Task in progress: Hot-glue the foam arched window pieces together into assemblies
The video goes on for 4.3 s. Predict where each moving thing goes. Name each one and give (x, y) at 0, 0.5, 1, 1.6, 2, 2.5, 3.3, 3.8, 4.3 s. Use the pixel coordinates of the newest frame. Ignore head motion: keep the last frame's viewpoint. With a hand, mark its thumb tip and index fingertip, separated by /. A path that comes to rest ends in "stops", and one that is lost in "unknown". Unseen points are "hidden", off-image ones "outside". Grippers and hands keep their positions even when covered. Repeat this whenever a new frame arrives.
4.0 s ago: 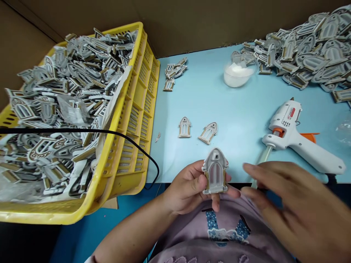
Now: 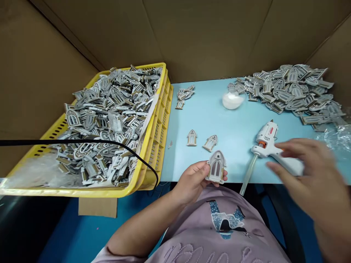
white and gold foam window assembly: (217, 167) (213, 164) (209, 145) (198, 144) (277, 76) hidden hidden hidden hidden
foam arched window piece: hidden hidden hidden hidden hidden hidden (198, 144) (205, 150) (205, 150)
left hand: (212, 164)/(222, 172) (210, 152)/(210, 151) (198, 147)/(186, 129) (195, 150)/(187, 129) (196, 148)/(187, 130) (196, 151)/(190, 133) (202, 150)/(191, 133) (208, 159)/(200, 140) (204, 140)/(198, 128)
right hand: (268, 164)/(271, 150) (221, 164)/(207, 159) (217, 144)/(204, 140) (200, 147)/(195, 142) (271, 78)/(274, 73) (213, 80)/(211, 69) (203, 146)/(198, 131) (218, 145)/(208, 141) (220, 147)/(212, 136)

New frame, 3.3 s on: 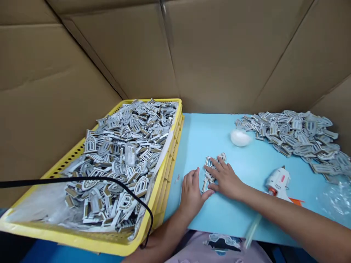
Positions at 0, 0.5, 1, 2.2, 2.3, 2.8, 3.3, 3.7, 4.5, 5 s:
foam arched window piece: hidden hidden (225, 162) (222, 165) (221, 164) (222, 163) (219, 166) stops
foam arched window piece: hidden hidden (221, 175) (230, 184) (230, 184) (229, 186) (236, 161) (228, 164) (229, 166) (229, 166)
foam arched window piece: (206, 183) (214, 192) (214, 192) (214, 192) (214, 192) (214, 192) (216, 193) (213, 187) (207, 186) (209, 184)
left hand: (210, 189)/(201, 169) (216, 201)/(209, 178) (213, 179)/(207, 164) (214, 172)/(213, 156) (214, 175)/(214, 160) (219, 173)/(224, 165) (218, 200)/(218, 184) (214, 199)/(209, 173) (209, 194)/(210, 175) (215, 206)/(216, 184)
right hand: (211, 184)/(206, 166) (227, 186)/(217, 180) (229, 188)/(220, 175) (222, 168)/(220, 160) (221, 166)/(219, 158) (230, 189)/(227, 182) (237, 163)/(239, 161) (233, 172)/(236, 165) (228, 171)/(224, 159) (223, 134)/(223, 130)

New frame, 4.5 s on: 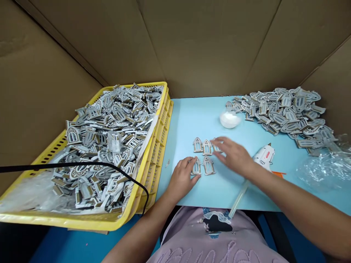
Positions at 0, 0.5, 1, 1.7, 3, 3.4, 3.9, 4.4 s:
small clear plastic bag: (114, 142) (114, 142) (114, 142) hidden hidden hidden (94, 131) (93, 140)
left hand: (198, 175)/(198, 158) (201, 184)/(202, 164) (199, 188)/(196, 169) (121, 136)/(127, 124) (132, 137)/(131, 131) (124, 151)/(118, 141) (90, 130)/(103, 134) (89, 131)/(95, 134)
right hand: (215, 151)/(211, 141) (210, 116)/(210, 112) (132, 138)/(129, 130) (136, 123)/(137, 117) (130, 126)/(135, 120) (127, 140)/(119, 123) (106, 137)/(106, 131) (102, 131)/(103, 128)

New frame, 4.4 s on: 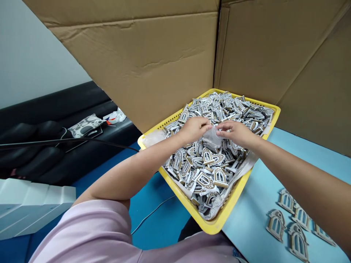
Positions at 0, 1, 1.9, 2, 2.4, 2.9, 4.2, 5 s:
handful of foam window pieces: hidden hidden (212, 140) (212, 139) (215, 125) (234, 103) (290, 153) (290, 156)
small clear plastic bag: (213, 136) (160, 145) (154, 136) stops
left hand: (209, 125)/(209, 129) (164, 141)/(163, 136) (210, 151)/(213, 130) (213, 150)/(214, 131) (219, 134)/(217, 121) (240, 107)/(239, 91) (298, 151)/(290, 152) (279, 152)/(271, 148)
right hand: (216, 130)/(215, 126) (231, 134)/(232, 126) (212, 144)/(210, 136) (212, 144)/(210, 136) (210, 129)/(210, 125) (224, 108)/(230, 94) (294, 150)/(296, 150) (293, 169)/(297, 165)

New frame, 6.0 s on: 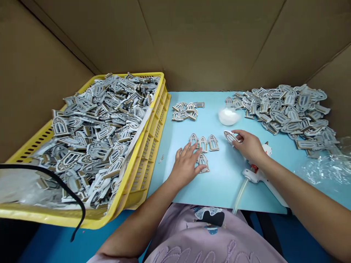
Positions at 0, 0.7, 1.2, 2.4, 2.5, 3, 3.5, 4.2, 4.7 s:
foam arched window piece: (232, 137) (219, 141) stops
white hot glue gun: (263, 172) (263, 172) (263, 172) (263, 172) (263, 172) (264, 170) (267, 175) (302, 171) (299, 157)
left hand: (205, 166)/(202, 150) (197, 163)/(197, 152) (191, 171)/(192, 160) (205, 181)/(209, 172) (208, 182)/(212, 173) (215, 186)/(221, 179) (215, 187)/(222, 181) (215, 190)/(221, 184) (218, 184)/(221, 173)
right hand: (229, 139)/(230, 134) (218, 150)/(213, 144) (202, 167)/(201, 161) (224, 160)/(221, 155) (219, 164)/(219, 161) (265, 185)/(270, 168) (273, 191)/(277, 178) (291, 177)/(315, 178) (235, 122)/(236, 117)

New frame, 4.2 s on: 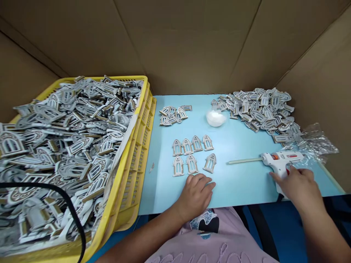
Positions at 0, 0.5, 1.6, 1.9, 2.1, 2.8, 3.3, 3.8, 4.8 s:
white hot glue gun: (281, 161) (262, 160) stops
clear plastic bowl with white contents: (216, 118) (216, 118) (224, 139) (227, 139) stops
small translucent window panes: hidden hidden hidden hidden hidden (192, 159) hidden hidden (171, 164)
left hand: (210, 192)/(216, 185) (213, 185)/(214, 174) (205, 168)/(207, 159) (202, 166)/(205, 158) (203, 166)/(207, 158) (191, 159)/(199, 158) (179, 171)/(185, 163) (179, 172)/(186, 164) (172, 160)/(180, 161)
right hand: (273, 168)/(290, 166) (223, 123)/(223, 118) (224, 142)/(225, 142) (231, 138)/(233, 140) (235, 135)/(238, 137) (201, 153)/(200, 155) (172, 145)/(174, 144) (174, 147)/(176, 145) (174, 151)/(173, 150)

